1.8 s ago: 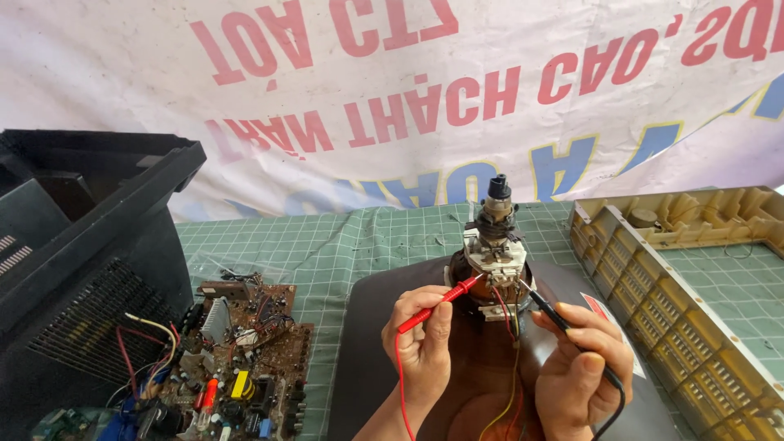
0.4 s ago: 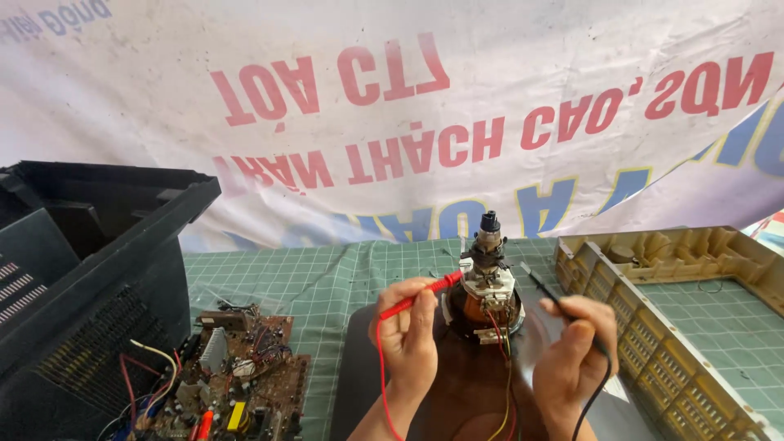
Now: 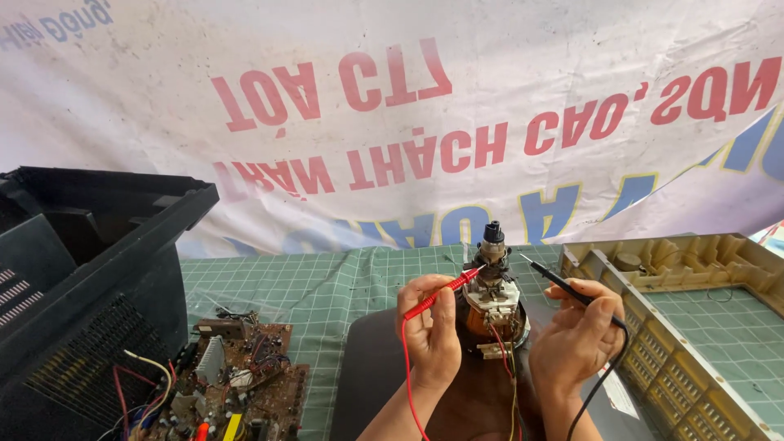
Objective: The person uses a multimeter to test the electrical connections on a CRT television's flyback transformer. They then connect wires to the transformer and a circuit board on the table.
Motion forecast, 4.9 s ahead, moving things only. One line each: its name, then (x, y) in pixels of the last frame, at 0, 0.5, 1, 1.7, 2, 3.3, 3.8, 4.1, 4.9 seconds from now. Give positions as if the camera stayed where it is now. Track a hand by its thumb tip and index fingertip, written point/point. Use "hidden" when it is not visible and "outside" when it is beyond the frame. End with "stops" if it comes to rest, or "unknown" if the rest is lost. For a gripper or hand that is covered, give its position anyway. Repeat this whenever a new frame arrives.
red multimeter probe with lead: (442, 293) (448, 294) (459, 297) (458, 294) (459, 295) (456, 302) (461, 304) (462, 304) (453, 307)
black multimeter probe with lead: (566, 287) (552, 292) (550, 295) (544, 290) (542, 291) (553, 303) (557, 303) (558, 305) (553, 310)
left hand: (445, 294)/(442, 283) (453, 297)/(450, 288) (466, 299)/(464, 295) (465, 298)/(463, 291) (468, 298)/(466, 290) (459, 304)/(460, 297) (465, 305)/(467, 299) (467, 306)/(469, 300) (454, 305)/(458, 296)
right hand: (609, 300)/(577, 292) (592, 301)/(557, 293) (584, 304)/(552, 293) (567, 307)/(547, 288) (566, 308)/(547, 290) (588, 316)/(559, 303) (588, 311)/(558, 300) (588, 311)/(558, 301) (582, 313)/(550, 307)

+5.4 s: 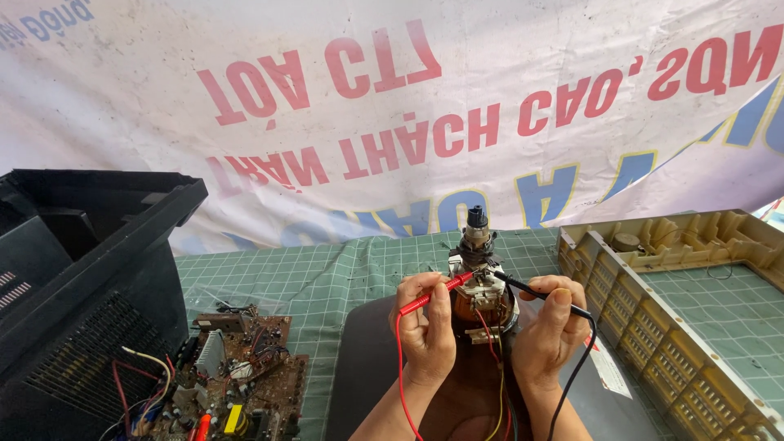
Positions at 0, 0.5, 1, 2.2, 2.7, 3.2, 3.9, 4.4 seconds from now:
red multimeter probe with lead: (436, 293) (436, 292) (436, 306) (417, 325) (431, 324) stops
black multimeter probe with lead: (538, 293) (539, 294) (551, 306) (554, 332) (544, 329) stops
left hand: (438, 289)/(440, 281) (438, 288)/(440, 280) (437, 299)/(439, 289) (420, 317)/(421, 307) (434, 316)/(436, 306) stops
right hand: (566, 293)/(536, 291) (567, 295)/(537, 292) (591, 307)/(554, 304) (583, 322)/(549, 326) (565, 318)/(536, 325) stops

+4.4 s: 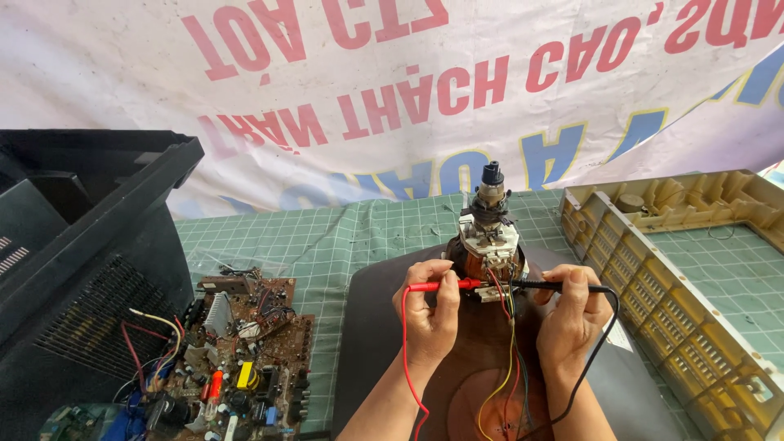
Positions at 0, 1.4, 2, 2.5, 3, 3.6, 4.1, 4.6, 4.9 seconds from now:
red multimeter probe with lead: (443, 284) (438, 286) (439, 285) (439, 286) (440, 287) (441, 287) (442, 286) (428, 284) (427, 283)
black multimeter probe with lead: (556, 285) (560, 286) (558, 287) (559, 286) (559, 288) (558, 290) (562, 290) (577, 316) (580, 318)
left hand: (448, 276)/(449, 269) (441, 274)/(444, 270) (442, 274)/(444, 269) (442, 276)/(444, 271) (442, 277)/(446, 270) (445, 276)/(447, 271) (446, 279)/(448, 273) (429, 277)/(430, 267) (429, 275)/(428, 267)
right hand: (578, 272)/(547, 282) (581, 272)/(546, 283) (581, 273)/(548, 283) (579, 273)/(547, 284) (579, 274)/(546, 285) (580, 276)/(543, 287) (584, 279)/(549, 288) (622, 329)/(587, 318) (619, 326)/(590, 316)

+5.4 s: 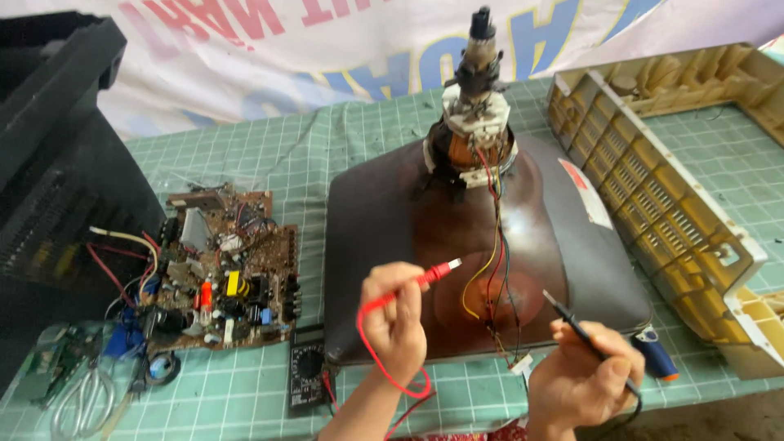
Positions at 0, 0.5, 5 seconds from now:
red multimeter probe with lead: (410, 285) outside hidden
black multimeter probe with lead: (586, 338) (465, 438) hidden
left hand: (407, 285)/(416, 282) (454, 437)/(453, 425) (343, 431)/(343, 406)
right hand: (620, 366)/(603, 340) outside unknown

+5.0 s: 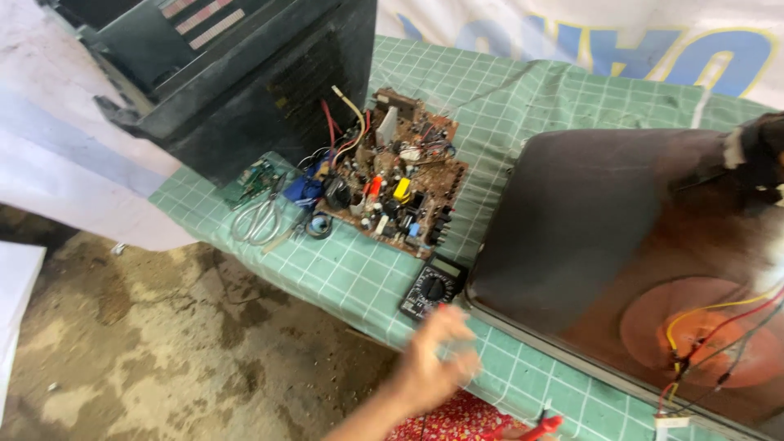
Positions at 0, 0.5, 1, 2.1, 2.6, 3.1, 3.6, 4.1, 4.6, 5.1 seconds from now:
red multimeter probe with lead: hidden hidden (650, 430) (511, 423) (516, 425) (509, 434) (528, 415) (421, 356) (410, 332) (455, 373)
black multimeter probe with lead: hidden hidden (658, 418) hidden hidden hidden (541, 423) (428, 349) (417, 326) (467, 379)

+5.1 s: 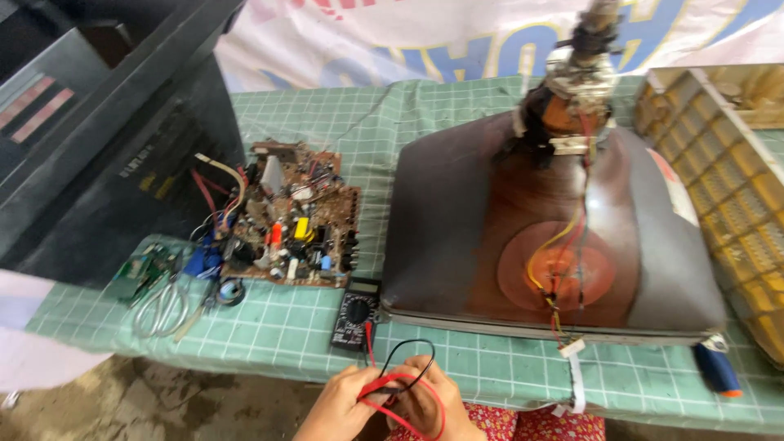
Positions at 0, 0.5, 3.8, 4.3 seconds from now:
red multimeter probe with lead: (382, 387) (334, 293) (166, 270) (147, 271)
black multimeter probe with lead: (394, 388) (344, 291) (175, 276) (152, 281)
black digital multimeter: (356, 315) (356, 315) (165, 268) (152, 266)
left hand: (387, 393)/(391, 387) (340, 300)/(337, 304) (176, 278)/(118, 277) (230, 293)/(201, 277)
right hand: (392, 387)/(391, 378) (399, 405)/(395, 388) unknown

